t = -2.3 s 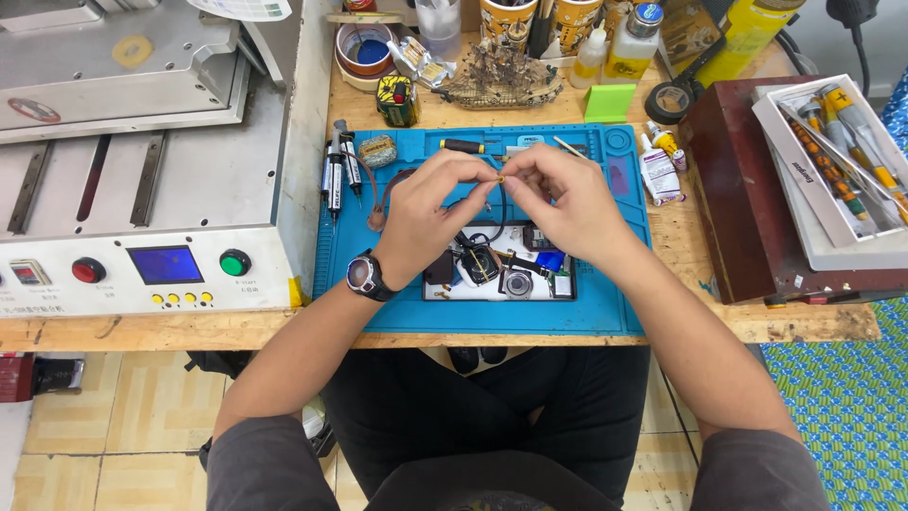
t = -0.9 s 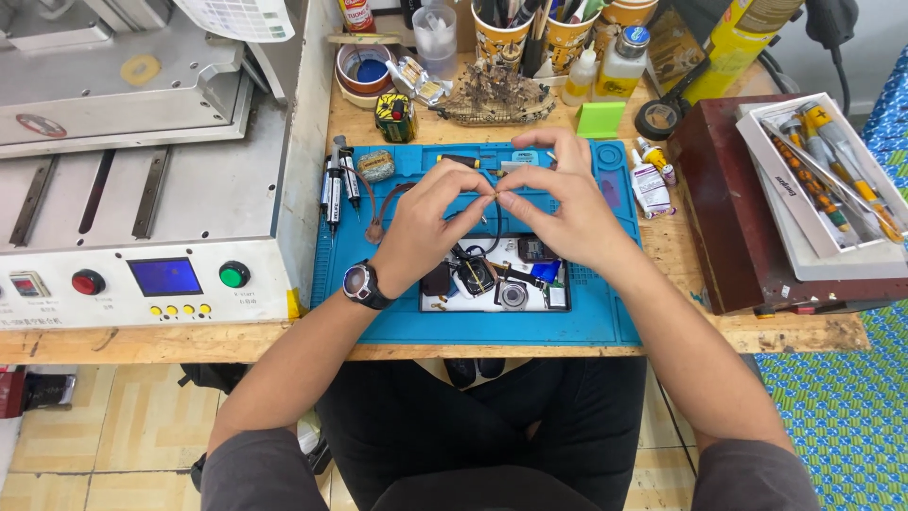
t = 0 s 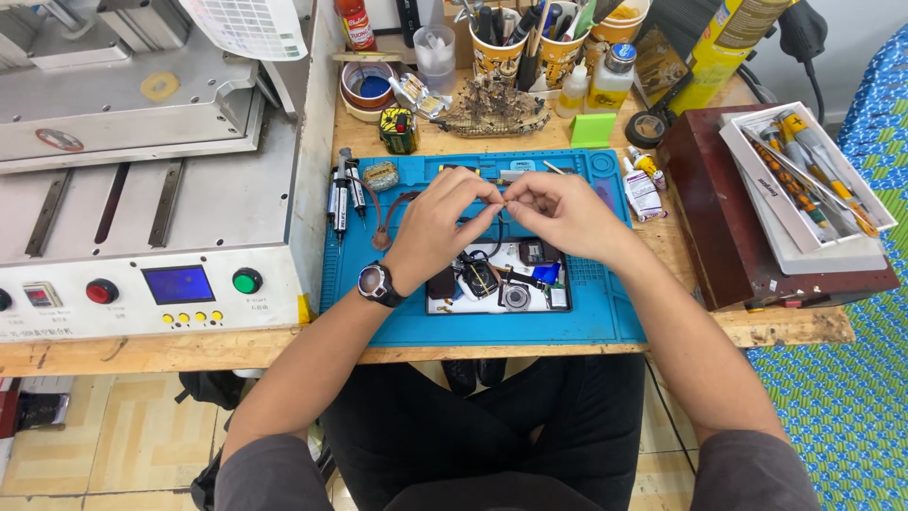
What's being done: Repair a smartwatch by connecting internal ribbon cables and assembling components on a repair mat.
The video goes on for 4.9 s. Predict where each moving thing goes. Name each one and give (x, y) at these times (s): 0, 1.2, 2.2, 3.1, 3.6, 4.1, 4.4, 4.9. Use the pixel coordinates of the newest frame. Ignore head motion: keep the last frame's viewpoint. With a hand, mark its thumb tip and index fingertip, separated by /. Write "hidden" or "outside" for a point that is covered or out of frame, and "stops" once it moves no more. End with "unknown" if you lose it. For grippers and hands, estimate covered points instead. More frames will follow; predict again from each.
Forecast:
thin yellow rubber band: (505, 203) (499, 199) (499, 197) (503, 201) (503, 198) (500, 188) (501, 178) (495, 166)
left hand: (493, 203)/(497, 203) (491, 202)/(493, 201) (492, 200)/(492, 199) (500, 208)/(507, 186) (493, 197)/(499, 194) (479, 186)/(484, 185) (464, 176)/(469, 177) (445, 163)/(450, 166)
right hand: (512, 207)/(500, 203) (504, 198)/(502, 197) (506, 192)/(503, 185) (508, 202)/(504, 198) (503, 203)/(499, 204) (516, 190)/(511, 191) (526, 179)/(521, 180) (534, 165)/(529, 164)

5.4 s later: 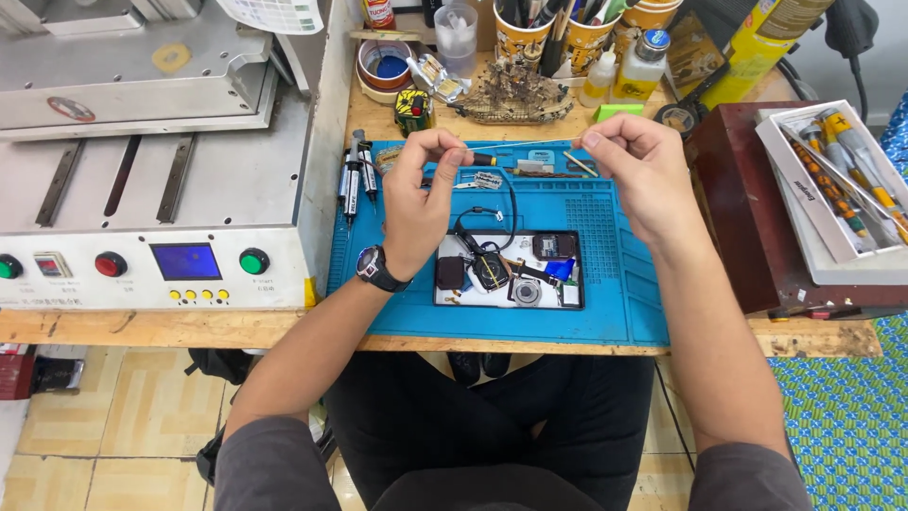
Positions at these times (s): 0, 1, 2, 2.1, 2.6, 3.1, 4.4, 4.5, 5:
thin yellow rubber band: (522, 145) (519, 191) (504, 182) (509, 182) (494, 158) (512, 181) (514, 202) stops
left hand: (456, 148)/(463, 153) (512, 191)/(514, 187) (495, 166)/(501, 185) (499, 175)/(506, 202) (504, 191)/(523, 179) (505, 190)/(506, 179) (508, 202)/(511, 195) (506, 202)/(510, 198) (505, 194)/(509, 190)
right hand: (582, 137)/(580, 134) (528, 196)/(512, 174) (515, 202)/(511, 192) (518, 201)/(512, 194) (505, 216)/(503, 215) (525, 185)/(521, 185) (524, 205)/(519, 203) (524, 206)/(519, 204) (522, 202)/(520, 189)

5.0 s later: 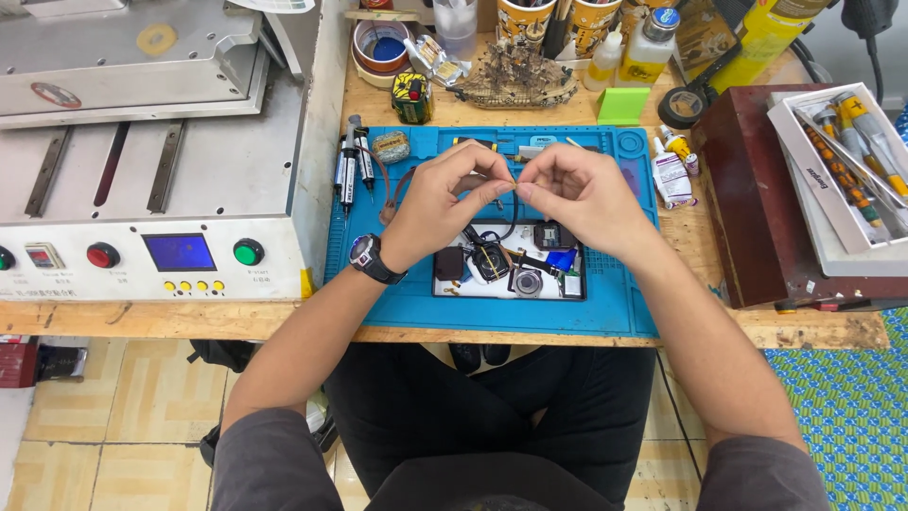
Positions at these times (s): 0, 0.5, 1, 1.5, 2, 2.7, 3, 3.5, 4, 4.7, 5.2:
thin yellow rubber band: (515, 186) (516, 184) (519, 180) (515, 187) (521, 182) (525, 154) (523, 151) (522, 128) (512, 112) (566, 159) (551, 166)
left hand: (505, 182)/(509, 178) (506, 183)/(511, 178) (507, 184)/(511, 177) (519, 194)/(526, 166) (509, 186)/(516, 179) (490, 163)/(492, 158) (478, 155)/(482, 148) (450, 129)/(454, 125) (409, 108)/(414, 102) (512, 195)/(507, 183) (509, 231)/(505, 228)
right hand: (523, 190)/(521, 177) (521, 185)/(523, 170) (526, 175)/(526, 167) (521, 188)/(522, 186) (525, 183)/(525, 183) (552, 140)/(551, 144) (553, 143)/(554, 146) (584, 115)/(586, 119) (603, 111)/(604, 117) (596, 147)/(580, 85) (586, 117)/(567, 121)

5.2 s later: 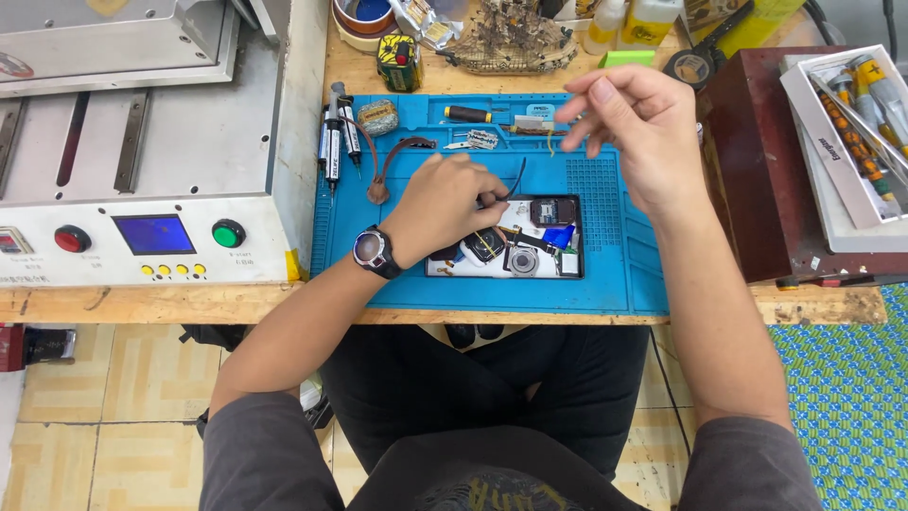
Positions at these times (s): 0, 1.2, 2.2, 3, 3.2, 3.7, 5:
black smartwatch with strap: (506, 196) (500, 176) (509, 184) (507, 183) (503, 179) (503, 190) (492, 176)
left hand: (505, 207)/(501, 204) (498, 155)/(512, 115) (510, 165)/(527, 116) (507, 166)/(520, 109) (507, 158)/(527, 118) (508, 165)/(518, 146) (502, 148)/(503, 145)
right hand: (591, 82)/(570, 87) (534, 136)/(534, 131) (535, 142)/(531, 139) (539, 141)/(536, 141) (536, 143)/(532, 138) (535, 145)/(533, 141) (521, 148)/(519, 158)

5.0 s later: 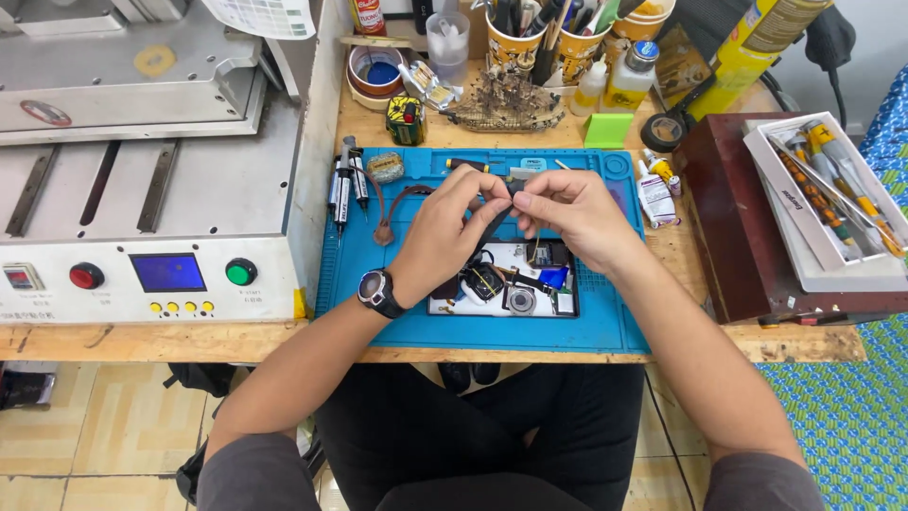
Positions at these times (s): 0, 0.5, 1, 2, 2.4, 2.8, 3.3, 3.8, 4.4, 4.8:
thin yellow rubber band: hidden (506, 195) (511, 195) (517, 197) (508, 196) (503, 227) (517, 191) (533, 190) (562, 169) (550, 212)
black smartwatch with strap: (495, 221) (509, 236) (495, 232) (500, 229) (513, 235) (511, 249) (514, 258) (516, 215) hidden hidden
left hand: (504, 197)/(505, 195) (448, 168)/(452, 167) (494, 193)/(500, 192) (498, 194)/(498, 202) (503, 198)/(505, 207) (503, 201)/(510, 203) (531, 241)/(490, 216) (537, 229)/(532, 211) (514, 180)/(533, 166) (531, 219)/(540, 216)
right hand: (519, 197)/(518, 206) (532, 182)/(532, 192) (526, 191)/(530, 200) (530, 189)/(533, 202) (524, 194)/(525, 162) (513, 216)/(508, 182) (544, 183)/(531, 169) (543, 196)/(528, 167) (566, 169)/(558, 151) (561, 164)/(554, 172)

